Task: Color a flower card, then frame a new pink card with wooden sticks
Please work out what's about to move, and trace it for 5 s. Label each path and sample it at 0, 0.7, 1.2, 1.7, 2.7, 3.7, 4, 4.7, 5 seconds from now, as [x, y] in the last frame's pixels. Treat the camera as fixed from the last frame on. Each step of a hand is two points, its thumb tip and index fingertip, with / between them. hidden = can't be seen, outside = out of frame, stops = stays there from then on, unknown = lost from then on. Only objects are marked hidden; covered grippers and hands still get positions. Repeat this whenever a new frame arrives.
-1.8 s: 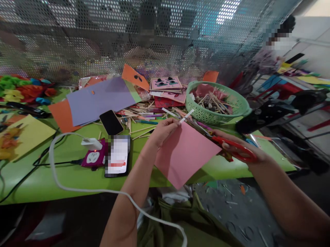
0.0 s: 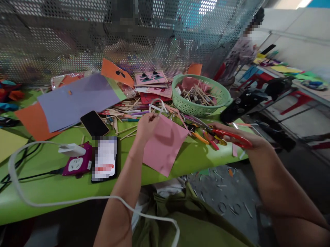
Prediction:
pink paper card: [164, 144] [161, 142] [167, 148] [170, 144] [171, 143] [168, 144] [170, 145] [164, 112] [155, 110]
scissors with red and yellow handles: [219, 132] [225, 133] stops
white tape backing strip: hidden hidden hidden hidden [172, 121] [168, 122] [168, 124] [168, 96] [166, 95]
left hand: [158, 118]/[158, 121] [155, 117]/[154, 121] [165, 122]/[164, 127] [164, 124]/[164, 129] [160, 128]/[163, 131] [161, 128]/[164, 130] [161, 127]/[162, 130] [198, 142]/[194, 145] [186, 128]/[183, 130]
right hand: [220, 140]/[202, 133] [223, 136]/[219, 127] [173, 119]/[173, 120] [173, 116]/[178, 119] [174, 115]/[173, 116] [174, 119]/[172, 121] [170, 124]/[175, 126] [180, 106]/[181, 108] [175, 112]/[180, 114]

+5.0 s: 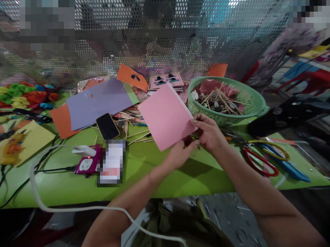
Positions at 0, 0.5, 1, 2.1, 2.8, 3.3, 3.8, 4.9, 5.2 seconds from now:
pink paper card: [166, 117] [171, 119] [163, 119] stops
white tape backing strip: [180, 100] [189, 117] [180, 114] stops
left hand: [200, 140]/[197, 141] [185, 132]/[184, 138] [180, 127]/[181, 131] [184, 128]/[183, 129] stops
right hand: [188, 121]/[194, 122] [184, 122]/[190, 131] [186, 127]/[187, 130] [185, 128]/[184, 132] [185, 129]/[184, 132] [186, 129]/[185, 134] [187, 130]/[186, 136] [187, 130]/[186, 134] [188, 130]/[187, 133]

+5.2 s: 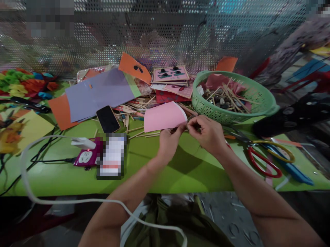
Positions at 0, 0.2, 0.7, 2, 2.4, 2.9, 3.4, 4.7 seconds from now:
right hand: [191, 127]/[190, 129] [190, 127]/[190, 129] [188, 123]/[189, 124] [184, 126]/[189, 129] [184, 125]/[190, 128] [186, 124]/[190, 127] [186, 126]/[186, 130] [188, 127]/[186, 131]

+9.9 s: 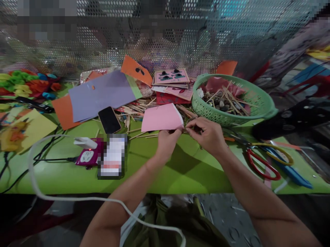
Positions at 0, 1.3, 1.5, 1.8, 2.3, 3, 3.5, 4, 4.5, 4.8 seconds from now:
pink paper card: [162, 117] [157, 130] [158, 130] [164, 153] [158, 182] [155, 186] [177, 181] [175, 176] [172, 173] [170, 170]
white tape backing strip: [179, 113] [176, 125] [177, 126] [185, 137] [187, 136] hidden hidden hidden hidden hidden
left hand: [183, 129]/[183, 131] [181, 142]/[180, 144] [183, 144]/[182, 146] [187, 173]/[185, 177] [177, 218]/[175, 220] [177, 224]/[172, 227] outside [170, 170]/[173, 158] [159, 174]/[160, 160] [158, 173]/[159, 159]
right hand: [188, 128]/[187, 130] [185, 140]/[183, 143] [187, 138]/[186, 141] [193, 129]/[192, 131] [200, 120]/[198, 121] unknown

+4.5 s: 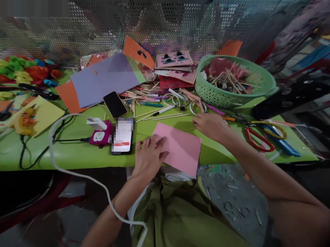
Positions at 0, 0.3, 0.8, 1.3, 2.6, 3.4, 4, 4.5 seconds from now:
pink paper card: [176, 148] [175, 146] [175, 139] stops
thin wooden stick: hidden hidden hidden hidden [174, 127] [170, 125] stops
left hand: [164, 151]/[164, 139] [163, 150]/[163, 139] [166, 147]/[164, 139] [167, 146]/[166, 137] [169, 147]/[166, 137] [167, 144]/[163, 130] [166, 143]/[163, 129] [165, 143]/[163, 127]
right hand: [196, 122]/[195, 125] [201, 127]/[201, 130] [210, 110]/[206, 113] [189, 115]/[189, 119] [190, 122]/[185, 124] [189, 120]/[184, 124] [189, 120]/[184, 124] [199, 117]/[192, 121]

